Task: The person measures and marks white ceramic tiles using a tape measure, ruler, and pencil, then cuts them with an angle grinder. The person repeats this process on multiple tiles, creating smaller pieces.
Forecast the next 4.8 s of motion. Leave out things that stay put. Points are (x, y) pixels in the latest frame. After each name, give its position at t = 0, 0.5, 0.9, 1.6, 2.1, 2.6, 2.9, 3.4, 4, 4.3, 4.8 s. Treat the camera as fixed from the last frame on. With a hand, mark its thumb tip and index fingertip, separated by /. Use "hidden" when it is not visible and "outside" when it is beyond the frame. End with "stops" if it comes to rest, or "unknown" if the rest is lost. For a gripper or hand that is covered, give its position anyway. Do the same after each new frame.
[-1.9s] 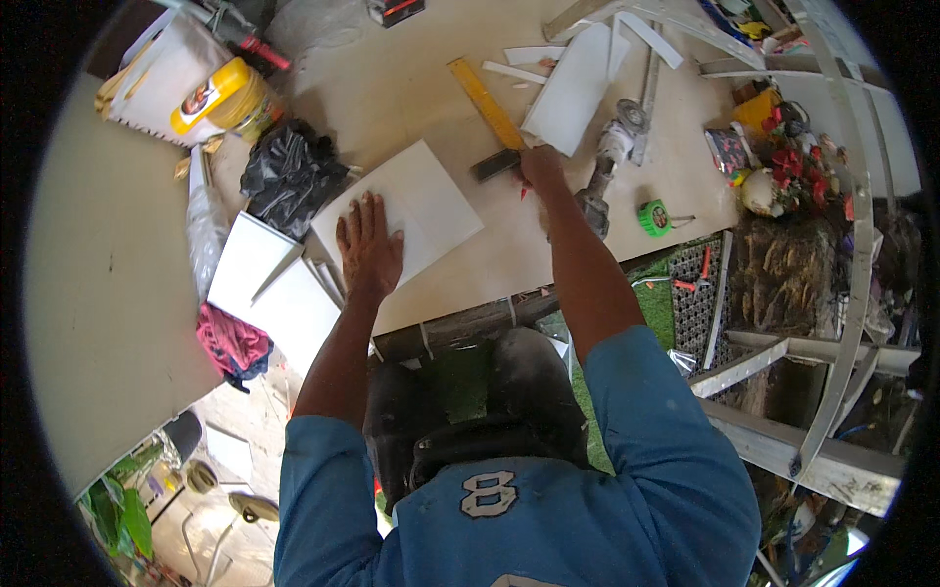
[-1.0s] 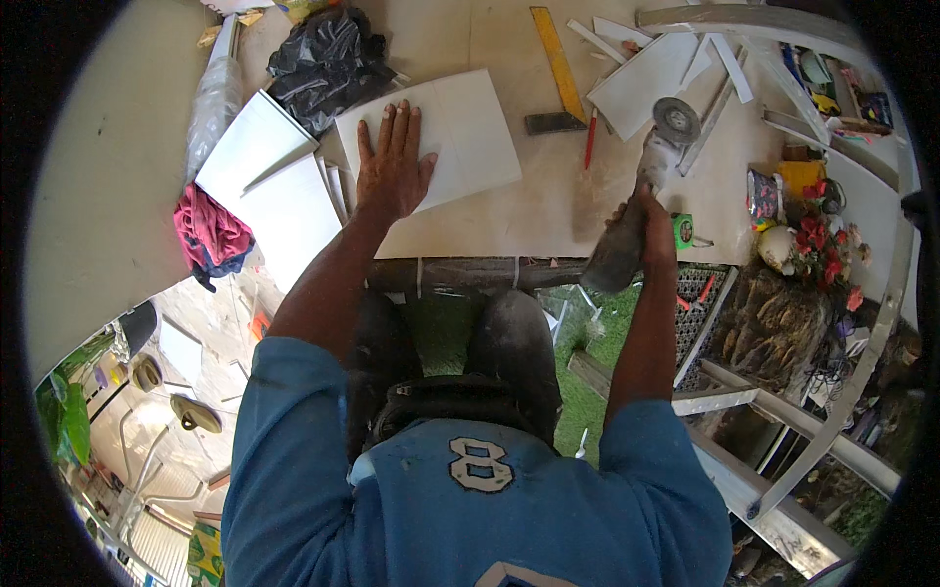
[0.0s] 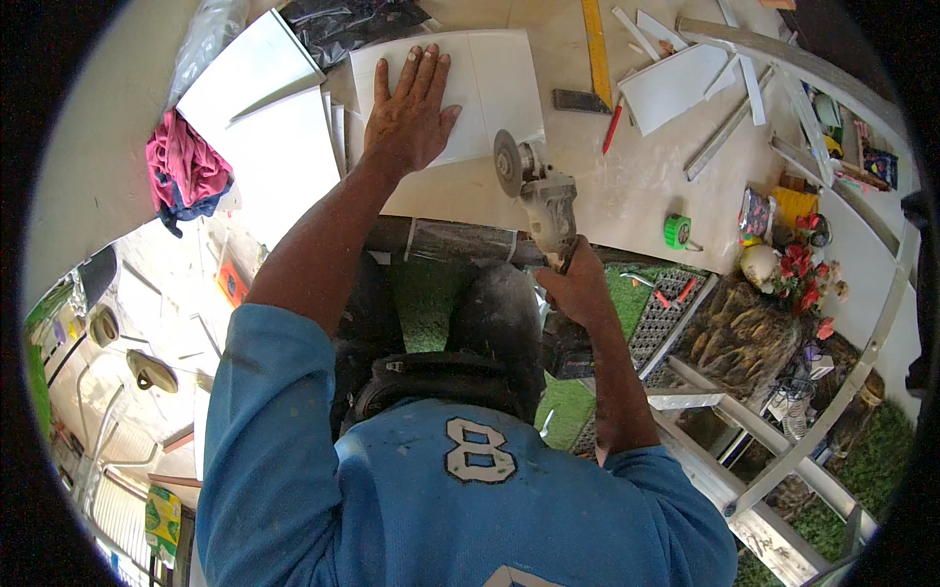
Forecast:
cordless angle grinder: (548, 213) (546, 212) (545, 212) (545, 209) (545, 202) (544, 191) (542, 189) (541, 179) (540, 164) (539, 156) (536, 145)
right hand: (542, 272)/(561, 245) (541, 272)/(560, 247) (538, 272)/(559, 250) (540, 268)/(562, 248) (539, 262)/(560, 240) (535, 251)/(559, 234) (533, 248)/(558, 231) (530, 235)/(553, 220) (529, 219)/(552, 205) (527, 210)/(553, 197) (525, 198)/(550, 186)

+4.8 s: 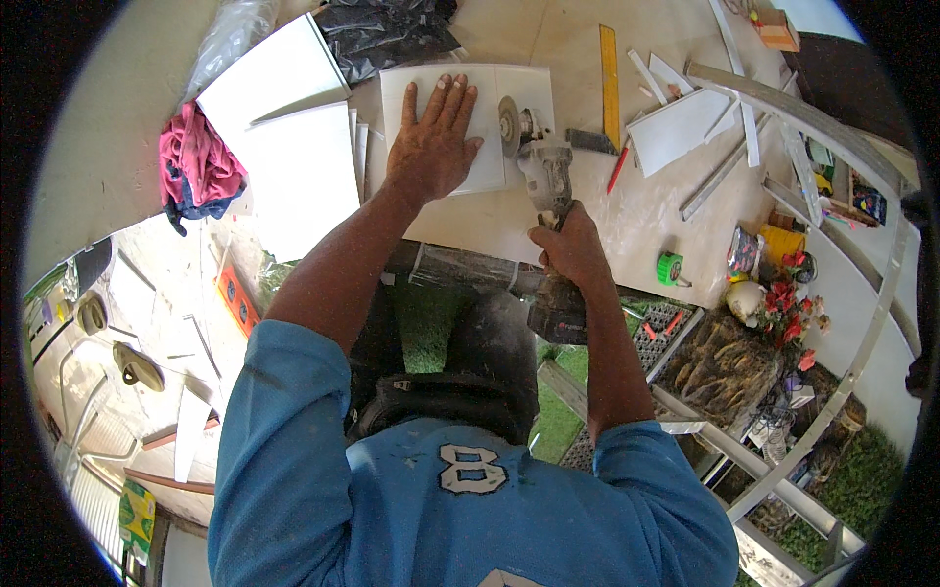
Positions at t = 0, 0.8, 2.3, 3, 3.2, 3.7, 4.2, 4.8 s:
white tile: (477, 126) (478, 127) (453, 126) (440, 132) (438, 131) (440, 187) (517, 483) (475, 510)
cordless angle grinder: (548, 182) (546, 157) (568, 109) (573, 84) (573, 84) (572, 63) stops
left hand: (477, 138)/(471, 88) (477, 139)/(471, 89) (440, 167)/(422, 106) (407, 181)/(388, 173) (403, 178)/(400, 172) (348, 235)/(359, 213) (397, 456)/(416, 434) (388, 522)/(330, 461)
right hand: (535, 232)/(557, 221) (533, 203)/(553, 198) (561, 111)/(552, 117) (569, 80)/(553, 86) (564, 80)/(559, 93) (533, 153)/(547, 107) (655, 492)/(671, 522) outside

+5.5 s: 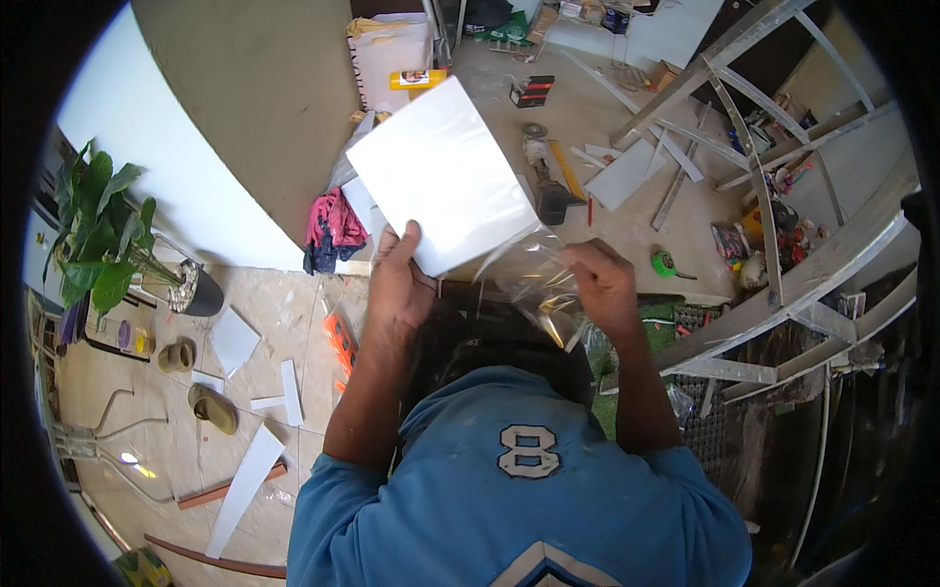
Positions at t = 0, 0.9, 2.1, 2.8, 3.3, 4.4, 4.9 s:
white tile: (442, 176) (482, 169) (541, 195) (527, 259) (486, 244) (479, 238) (442, 296)
red pencil: (590, 210) (590, 210) (590, 210) (590, 210) (590, 210) (669, 242) (603, 253)
green tape measure: (662, 263) (662, 263) (662, 263) (662, 263) (662, 263) (661, 261) (586, 278)
left hand: (409, 224)/(410, 203) (408, 192)/(427, 181) (469, 231)/(477, 218) (469, 242)/(469, 237) (433, 239)/(432, 242) (434, 251)/(432, 255) (397, 300)/(395, 299)
right hand: (577, 265)/(571, 256) (532, 208)/(531, 201) (589, 230)/(584, 216) (552, 244)/(550, 227) (611, 243)/(614, 247) (659, 255)/(671, 257) (601, 263)/(588, 264)

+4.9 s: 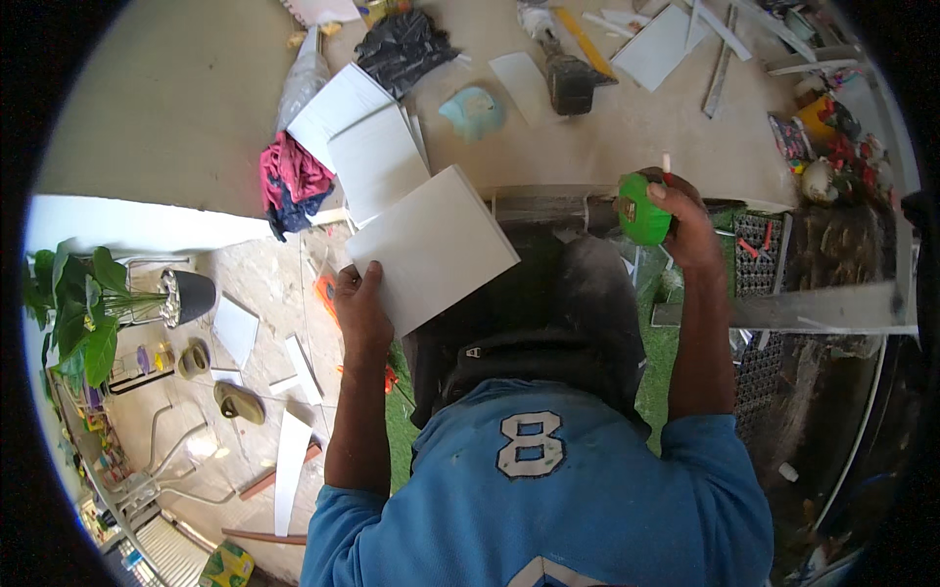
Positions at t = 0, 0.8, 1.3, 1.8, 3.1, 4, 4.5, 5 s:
white tile: (432, 251) (555, 172) (566, 135) stops
red pencil: (667, 172) (670, 199) (608, 159) (617, 135) (570, 121) (555, 128) (554, 129) (569, 122)
green tape measure: (642, 208) (634, 221) (536, 205) (484, 177) (499, 173) (492, 176) stops
left hand: (377, 262)/(377, 258) (507, 169)/(480, 159) (551, 191)/(555, 184) (513, 154)/(498, 162) (506, 152)/(493, 157) stops
right hand: (659, 180)/(639, 178) (634, 204)/(626, 208) (576, 176)/(575, 183) (596, 140)/(601, 155) (547, 130)/(543, 130) (529, 144)/(530, 143) (528, 144)/(528, 142) (541, 131)/(539, 130)

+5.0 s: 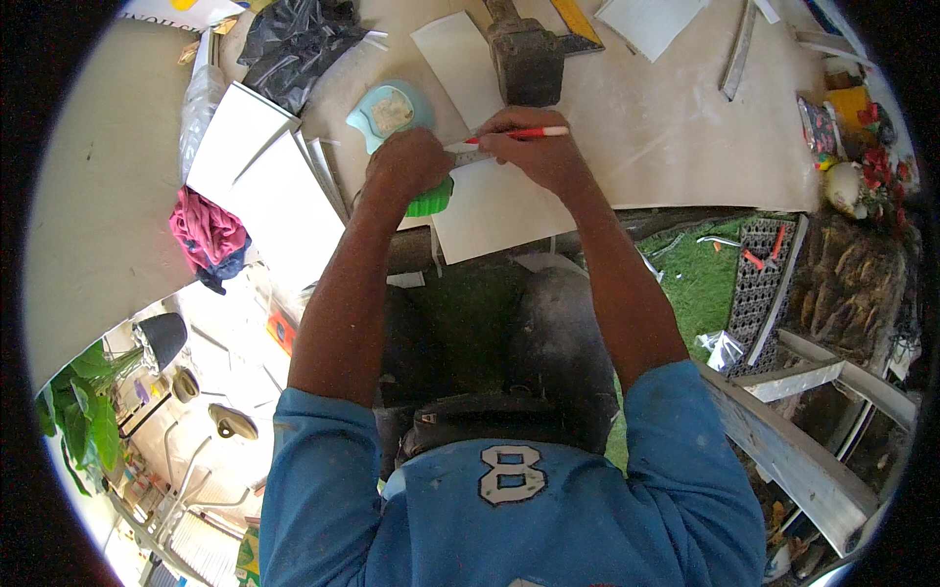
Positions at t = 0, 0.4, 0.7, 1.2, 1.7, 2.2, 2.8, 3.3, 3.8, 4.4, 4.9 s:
red pencil: (521, 134) (656, 205) (604, 212) (541, 199) (522, 195) (513, 197) (512, 196) (534, 181) (656, 190) (647, 93) (634, 33)
green tape measure: (429, 198) (411, 180) (407, 180) (418, 152) (417, 153) (422, 155) (424, 156) (363, 212) (328, 380) (334, 373) (339, 368)
yellow try square: (576, 22) (576, 22) (576, 22) (576, 22) (576, 22) (576, 22) (576, 22) (576, 22) (576, 22) outside (570, 2)
left hand: (440, 163)/(424, 166) (461, 156)/(442, 157) (441, 190)/(421, 169) (444, 161)/(435, 137) (436, 146)/(437, 131) (435, 139)/(444, 130) (435, 138)/(444, 131) (409, 198)/(386, 190) (324, 341)/(324, 342) (345, 338)/(339, 333) (446, 248)/(426, 246)
right hand: (482, 141)/(482, 137) (628, 193)/(623, 182) (575, 205)/(570, 200) (512, 201)/(505, 198) (492, 197)/(489, 193) (487, 200)/(484, 193) (485, 198)/(483, 191) (505, 177)/(499, 176) (629, 180)/(615, 182) (569, 35)/(593, 46) (595, 36)/(620, 52)

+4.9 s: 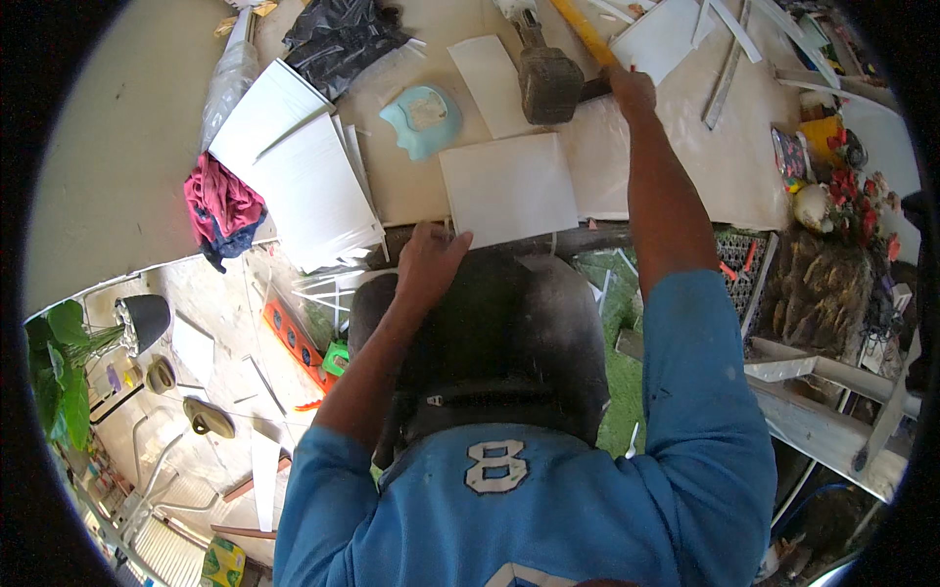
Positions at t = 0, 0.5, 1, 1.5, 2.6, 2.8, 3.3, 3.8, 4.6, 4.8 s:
white tile: (510, 191) (500, 219) (471, 241) (590, 301) (564, 401) (594, 371) (510, 324) (505, 321) (505, 404) (494, 430)
red pencil: (633, 69) (736, 243) (498, 443) (345, 460) (598, 505) (380, 481) (688, 517) (769, 520) (710, 380) (685, 403)
yellow try square: (587, 38) (720, 190) (537, 471) (573, 405) (464, 490) (563, 416) (587, 479) (734, 478) (494, 459) (489, 478)
left hand: (459, 242)/(438, 240) (464, 244)/(468, 225) (466, 331)/(455, 288) (498, 385)/(478, 340) (477, 429)/(479, 403) (518, 400)/(501, 363) (455, 351)/(446, 308) (432, 349)/(433, 303) (387, 414)/(421, 310) (297, 426)/(394, 355)
right hand: (599, 69)/(618, 84) (717, 224)/(731, 234) (498, 427)/(544, 411) (393, 432)/(394, 426) (568, 486)/(610, 485) (379, 491)/(384, 414) (668, 518)/(722, 512) (767, 505)/(812, 459) (651, 379)/(648, 349) (645, 396)/(635, 372)

